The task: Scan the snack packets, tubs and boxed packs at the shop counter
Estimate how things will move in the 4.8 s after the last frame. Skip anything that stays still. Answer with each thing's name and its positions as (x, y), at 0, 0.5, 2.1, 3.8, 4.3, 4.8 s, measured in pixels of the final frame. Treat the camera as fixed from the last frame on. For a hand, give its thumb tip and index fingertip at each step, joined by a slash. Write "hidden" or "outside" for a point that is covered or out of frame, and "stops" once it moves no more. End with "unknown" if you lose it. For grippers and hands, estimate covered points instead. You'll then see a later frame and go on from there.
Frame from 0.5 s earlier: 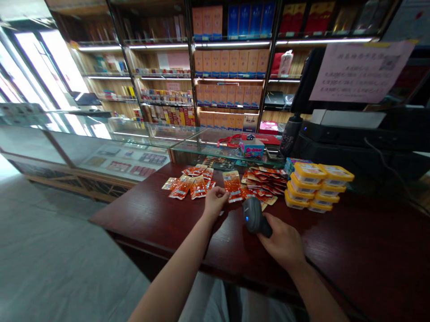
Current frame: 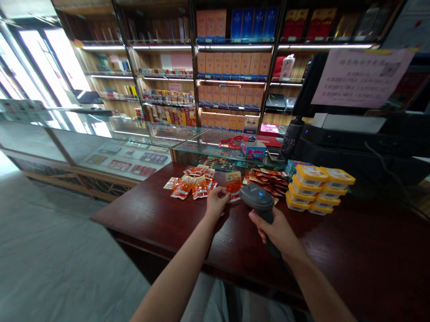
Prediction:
dark grey handheld barcode scanner: (259, 202) (258, 205) (249, 225) (263, 198) (257, 212) (254, 219)
orange snack packet: (234, 185) (233, 186) (204, 169) hidden hidden hidden
orange snack packet: hidden hidden (243, 192) (238, 184) (235, 183) (215, 172)
left hand: (231, 194)/(228, 198) (230, 194)/(227, 196) (202, 174)/(203, 172) (232, 188)/(233, 190) (230, 187)/(230, 188) (211, 170)/(212, 170)
right hand: (249, 212)/(254, 214) (250, 220)/(255, 213) (262, 235)/(256, 221) (255, 207)/(257, 209) (263, 222)/(262, 214) (265, 229)/(260, 216)

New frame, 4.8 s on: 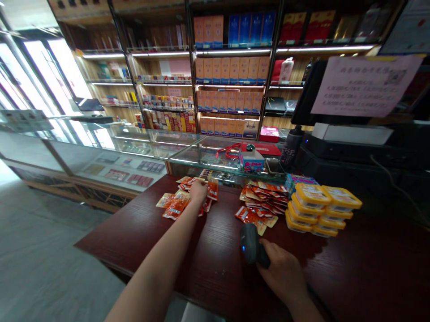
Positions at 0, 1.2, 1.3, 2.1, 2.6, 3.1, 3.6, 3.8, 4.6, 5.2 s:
dark grey handheld barcode scanner: (252, 245) (277, 232) (277, 232) (270, 236) (267, 230) (263, 233) (259, 235) (259, 236) (261, 237) (265, 232)
orange snack packet: (247, 216) (249, 216) (248, 215) (236, 205) (231, 205) (230, 204) (225, 202) (214, 198) (208, 201) (212, 204)
left hand: (207, 185)/(208, 186) (252, 220)/(241, 213) (252, 221)/(241, 214) (239, 212)/(232, 208) (240, 212)/(233, 208) (240, 212)/(232, 210) (228, 206)/(224, 207) (213, 203)/(209, 202) (214, 212)/(218, 206) (226, 210)/(228, 204)
right hand: (264, 258)/(259, 242) (279, 246)/(284, 234) (279, 246)/(284, 234) (273, 248)/(275, 235) (255, 244)/(259, 243) unknown

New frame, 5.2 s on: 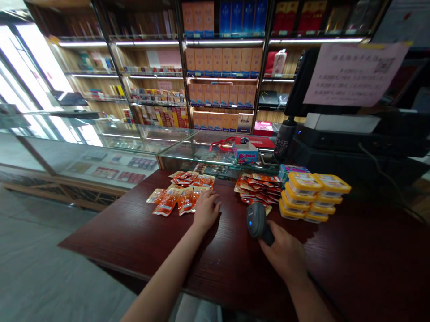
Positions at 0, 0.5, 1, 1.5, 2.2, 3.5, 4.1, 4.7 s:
orange snack packet: hidden (258, 177) (260, 175) (225, 175) (228, 199) hidden hidden hidden
left hand: (219, 202)/(222, 196) (250, 176)/(253, 174) (254, 173)/(254, 175) (226, 178)/(224, 177) (221, 192)/(219, 193) unknown
right hand: (264, 235)/(264, 223) (264, 234)/(264, 222) (265, 235)/(263, 222) (264, 236)/(263, 223) (249, 231)/(250, 222) (262, 239)/(261, 227) stops

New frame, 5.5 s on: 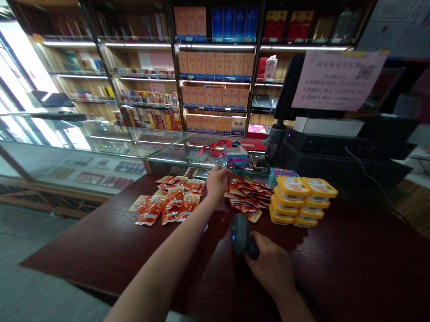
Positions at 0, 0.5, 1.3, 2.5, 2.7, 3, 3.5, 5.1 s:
dark grey handheld barcode scanner: (242, 235) (241, 235) (245, 227) (243, 234) (243, 234) (244, 231) (244, 232) (242, 222)
orange snack packet: (234, 179) (213, 211) (215, 211) (194, 206) (194, 208) (192, 209) stops
orange snack packet: hidden hidden hidden hidden hidden hidden (242, 185) (216, 196)
left hand: (227, 175)/(231, 175) (204, 199)/(204, 197) (207, 201)/(206, 199) (199, 195)/(200, 199) (199, 197)/(200, 200) (214, 193)/(213, 193) (238, 188)/(241, 187) (216, 206)/(212, 207)
right hand: (252, 250)/(248, 238) (247, 249)/(246, 237) (234, 241)/(241, 244) (251, 247)/(250, 233) (252, 247)/(250, 233) (252, 246)/(251, 232) (252, 247)/(251, 232) (230, 235)/(237, 237)

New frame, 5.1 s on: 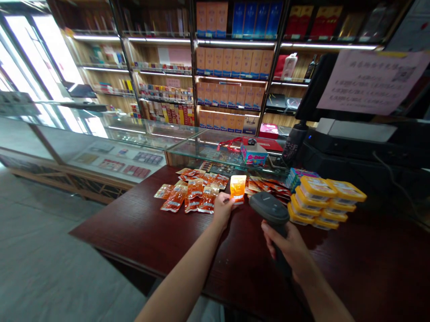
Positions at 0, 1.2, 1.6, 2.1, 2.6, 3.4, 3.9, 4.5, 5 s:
dark grey handheld barcode scanner: (271, 213) (261, 217) (257, 225) (257, 226) (258, 225) (262, 222) (263, 223) (263, 222) (261, 216)
orange snack packet: (237, 189) (238, 188) (214, 175) (199, 176) hidden hidden hidden hidden hidden
orange snack packet: hidden hidden hidden hidden hidden (260, 182) (257, 181) (238, 192) (238, 191)
left hand: (237, 198)/(232, 199) (235, 197)/(231, 198) (212, 176)/(210, 177) (202, 176)/(200, 173) (227, 194)/(227, 187) (256, 180)/(253, 183) (252, 177)/(251, 181) (239, 198)/(231, 196) (239, 199)/(233, 196)
right hand: (261, 223)/(263, 227) (266, 228)/(267, 219) (266, 238)/(264, 226) (267, 240)/(264, 227) (267, 239)/(265, 227) (269, 235)/(268, 224) (270, 234)/(269, 223) (266, 233)/(265, 224) (254, 230)/(257, 224)

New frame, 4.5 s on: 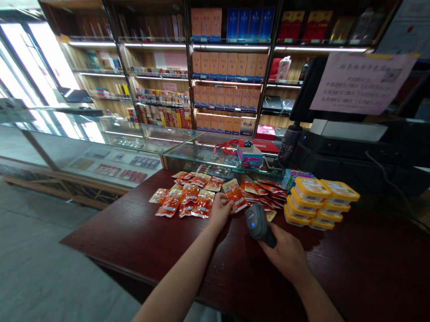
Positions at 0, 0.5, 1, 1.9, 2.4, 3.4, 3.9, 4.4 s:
orange snack packet: (234, 195) (234, 194) (235, 195) (182, 175) (181, 181) hidden hidden hidden
left hand: (235, 200)/(227, 199) (235, 202)/(229, 199) (235, 203)/(229, 200) (179, 179)/(178, 178) (189, 189)/(189, 186) (248, 184)/(243, 188) (251, 188)/(243, 186) (245, 181)/(240, 183)
right hand: (262, 236)/(262, 226) (249, 233)/(253, 227) unknown

